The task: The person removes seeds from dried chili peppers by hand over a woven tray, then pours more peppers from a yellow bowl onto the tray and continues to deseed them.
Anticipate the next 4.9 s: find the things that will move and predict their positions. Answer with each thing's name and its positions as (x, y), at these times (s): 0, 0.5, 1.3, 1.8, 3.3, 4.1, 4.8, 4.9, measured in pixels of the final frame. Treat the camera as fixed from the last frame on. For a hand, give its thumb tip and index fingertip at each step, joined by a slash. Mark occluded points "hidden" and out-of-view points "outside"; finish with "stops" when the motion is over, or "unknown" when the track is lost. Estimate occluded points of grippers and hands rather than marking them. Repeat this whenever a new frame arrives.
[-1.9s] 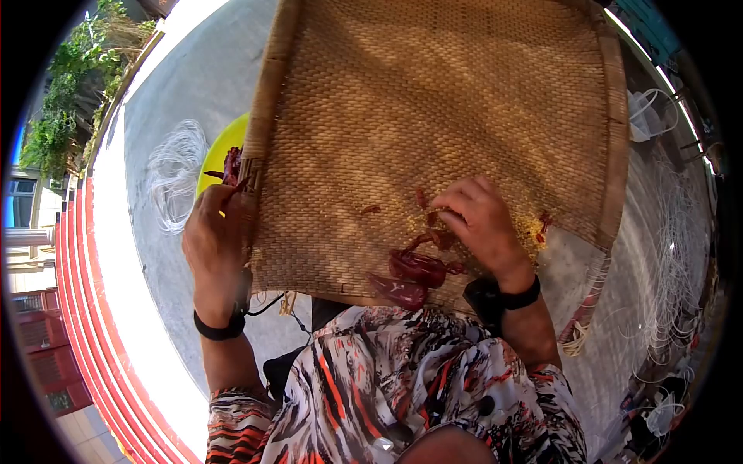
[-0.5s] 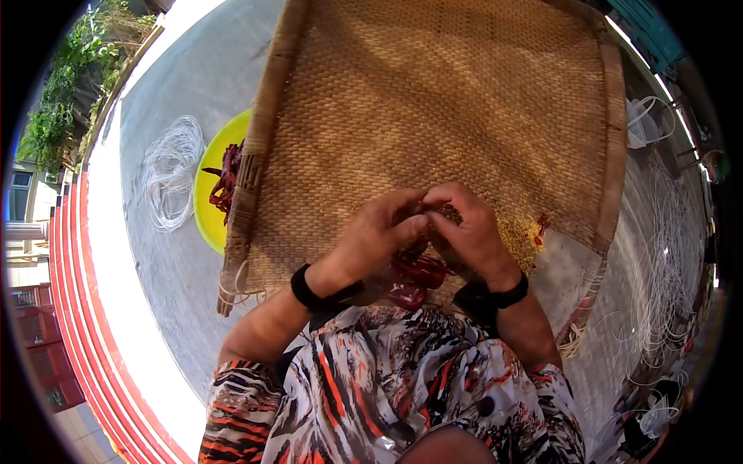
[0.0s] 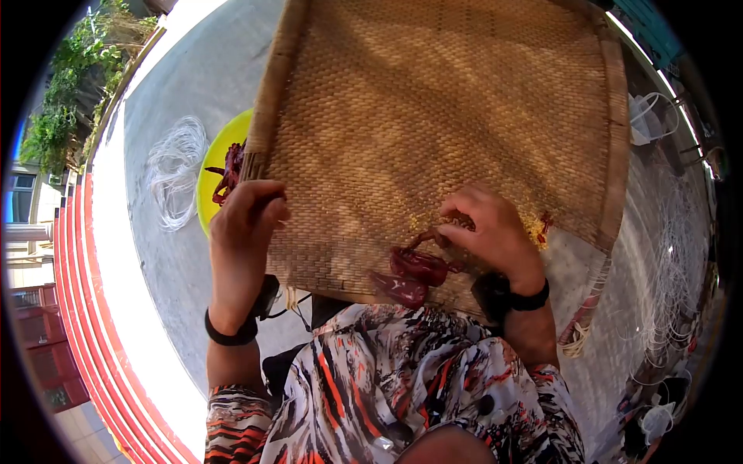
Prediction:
thin twisted chili piece: (425, 238) (423, 232) (307, 187) hidden hidden hidden hidden hidden
broad dark red chili pepper: (419, 266) (419, 266) (419, 266) (417, 246) hidden hidden hidden hidden
small red chili scrap: (455, 268) (455, 268) hidden hidden (431, 251) hidden hidden hidden
short red chili piece: hidden hidden hidden (398, 267) (398, 267) (394, 264) (303, 222) (240, 203)
left hand: (277, 204)/(279, 191) (251, 204)/(245, 177) (298, 196)/(297, 190) (247, 199)/(244, 170) (246, 232)/(226, 185) (199, 208)/(177, 180) (296, 228)/(294, 223) (237, 209)/(231, 199)
right hand: (444, 230)/(451, 211) (439, 234)/(444, 221) (435, 259)/(436, 230) (432, 261)/(428, 228) (443, 256)/(446, 247) (400, 273)/(407, 261) (406, 296)/(404, 255) (410, 305)/(407, 267)

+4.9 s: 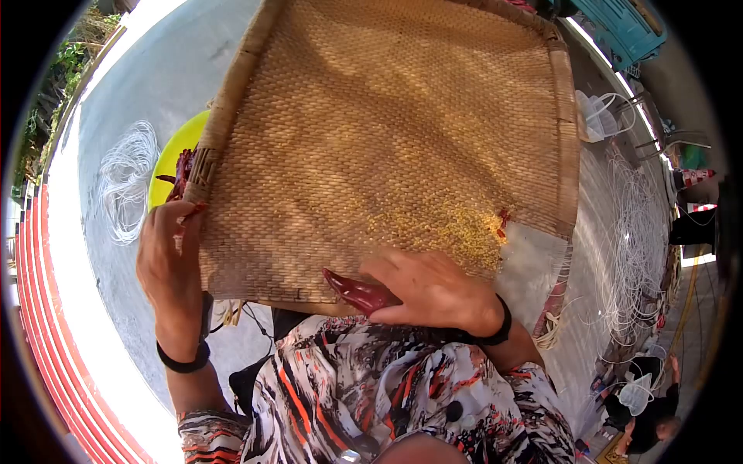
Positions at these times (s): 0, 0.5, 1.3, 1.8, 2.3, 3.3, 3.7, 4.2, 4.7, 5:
yellow plastic bowl: (178, 162) (178, 162) (178, 162) (191, 187) (172, 190) (243, 51) (313, 37) (366, 29) outside outside
pile of dried red chili peppers: (182, 174) (182, 174) (182, 174) (173, 201) (147, 206) (221, 37) (375, 93) (411, 185) stops
glossy pointed chili pepper: (361, 293) (364, 262) hidden hidden hidden hidden hidden hidden hidden hidden
left hand: (193, 217)/(187, 206) (330, 279)/(344, 250) (118, 269)/(86, 239) (198, 259)/(204, 250) (180, 251)/(185, 249) (157, 173)/(158, 143) (194, 167)/(188, 145) (197, 160)/(172, 123) (213, 143)/(187, 111) (216, 150)/(199, 105)
right hand: (376, 309)/(370, 270) (366, 277)/(362, 241) (372, 265)/(359, 228) (378, 247)/(367, 226) (377, 246)/(368, 237) (377, 247)/(369, 238) (381, 239)/(374, 225) (381, 239)/(379, 228) (510, 206)/(500, 195) (543, 190)/(542, 155)

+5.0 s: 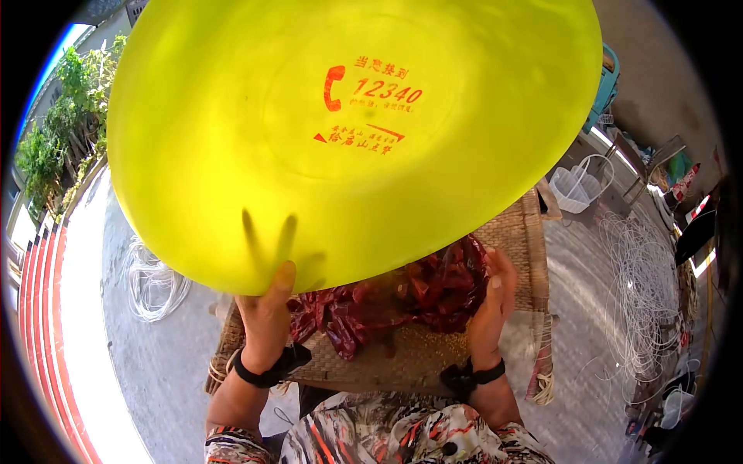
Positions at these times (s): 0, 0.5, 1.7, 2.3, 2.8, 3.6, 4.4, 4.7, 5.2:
yellow plastic bowl: (354, 128) (480, 154) (547, 325) (555, 324) stops
pile of dried red chili peppers: (389, 296) (389, 296) (389, 296) (389, 296) (393, 289) (400, 311) stops
slender dried chili pepper: hidden hidden hidden hidden hidden (438, 253) hidden hidden (550, 344)
short round chili pepper: hidden hidden (418, 380) (418, 380) (418, 380) (418, 380) (425, 381) (434, 370) (454, 366)
left hand: (287, 266)/(273, 235) (319, 258)/(310, 220) (259, 276)/(246, 248) (338, 300)/(337, 253) (412, 248)/(406, 221) (436, 261)/(427, 269) (421, 399)/(424, 378) (425, 385)/(426, 369) (447, 378)/(451, 366)
right hand: (495, 277)/(497, 251) (518, 280)/(516, 265) (546, 373)/(542, 373) (524, 281)/(514, 268) (427, 232)/(429, 225) (443, 265)/(440, 236) (561, 315)/(575, 303) (508, 354)/(509, 338) (471, 373)/(468, 364)

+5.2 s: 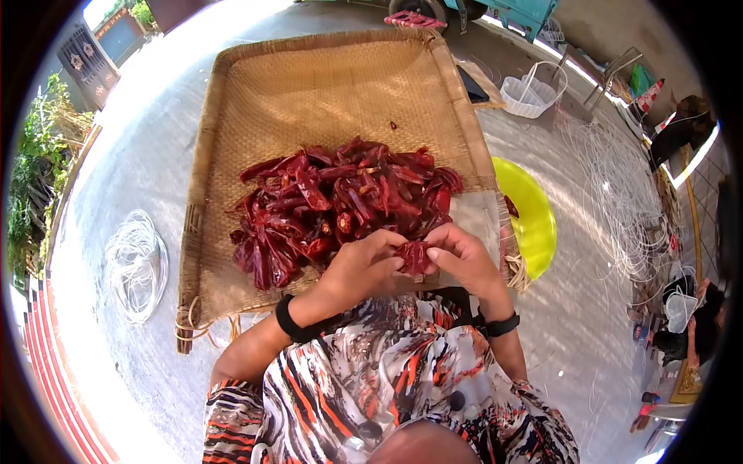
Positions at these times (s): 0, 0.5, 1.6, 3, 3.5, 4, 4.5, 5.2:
short round chili pepper: (414, 256) (514, 206) hidden hidden hidden hidden hidden hidden
long tapered chili pepper: (404, 261) (404, 261) (519, 211) (524, 214) hidden hidden hidden hidden
wrinkled red chili pepper: (433, 234) (433, 234) (433, 234) (425, 229) (494, 197) hidden hidden hidden
dried red chili pepper: hidden hidden hidden hidden hidden (415, 224) (426, 228) (530, 202)
left hand: (401, 261)/(404, 249) (383, 266)/(394, 248) (411, 277)/(422, 254) (410, 232)/(415, 223) (406, 238)/(412, 218) (395, 214)/(399, 199) (405, 220)/(405, 198) (401, 245)/(407, 239)
right hand: (429, 253)/(424, 245) (524, 216)/(531, 208) (526, 222)/(541, 203) (437, 239)/(438, 217) (509, 208)/(511, 200) (457, 230)/(458, 212) (434, 244)/(428, 233) (444, 243)/(442, 225)

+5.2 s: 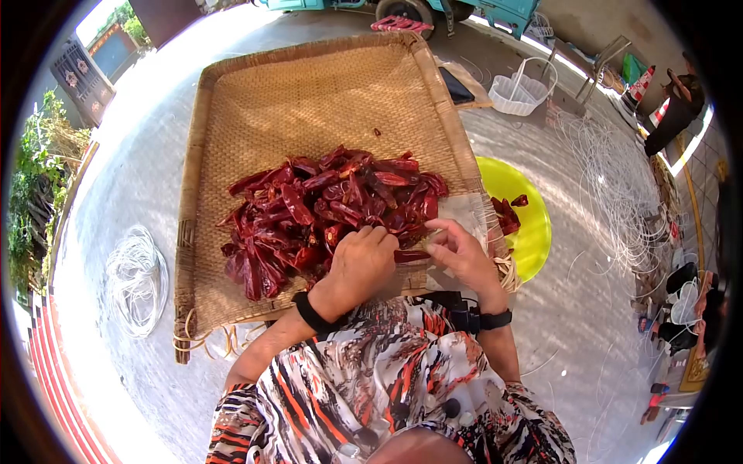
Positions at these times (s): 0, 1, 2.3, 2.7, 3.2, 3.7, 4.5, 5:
dried red chili pepper: hidden hidden (392, 230) (390, 230) (410, 241) (506, 209) hidden hidden
left hand: (386, 252)/(392, 246) (388, 265)/(398, 243) (373, 251)/(380, 225) (385, 246)/(378, 233) (401, 255)/(401, 236) (397, 271)/(406, 253) (400, 277)/(402, 258) (407, 262)/(408, 241)
right hand: (429, 248)/(427, 230) (429, 245)/(423, 226) (502, 220)/(511, 204) (421, 251)/(419, 226) (421, 251)/(418, 234) (502, 212)/(514, 200) (449, 210)/(453, 197) (431, 241)/(431, 226)

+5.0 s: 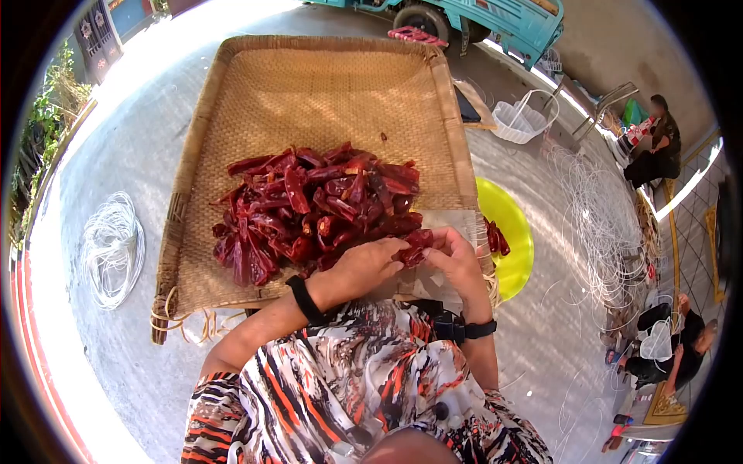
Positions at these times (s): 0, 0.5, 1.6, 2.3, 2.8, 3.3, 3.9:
plump dark red chili pepper: (402, 224) (402, 224) (402, 224) (402, 224) (402, 224) (404, 219) (491, 207)
left hand: (400, 267)/(404, 246) (384, 284)/(400, 264) (400, 248)/(412, 237) (382, 265)/(396, 250) (361, 170)/(380, 173) (384, 228)/(386, 220) (380, 226)/(383, 218)
right hand: (426, 250)/(427, 236) (429, 245)/(431, 225) (412, 265)/(414, 259) (411, 263)/(414, 258) (487, 230)/(492, 224) (414, 229)/(412, 208) (491, 223)/(504, 207)

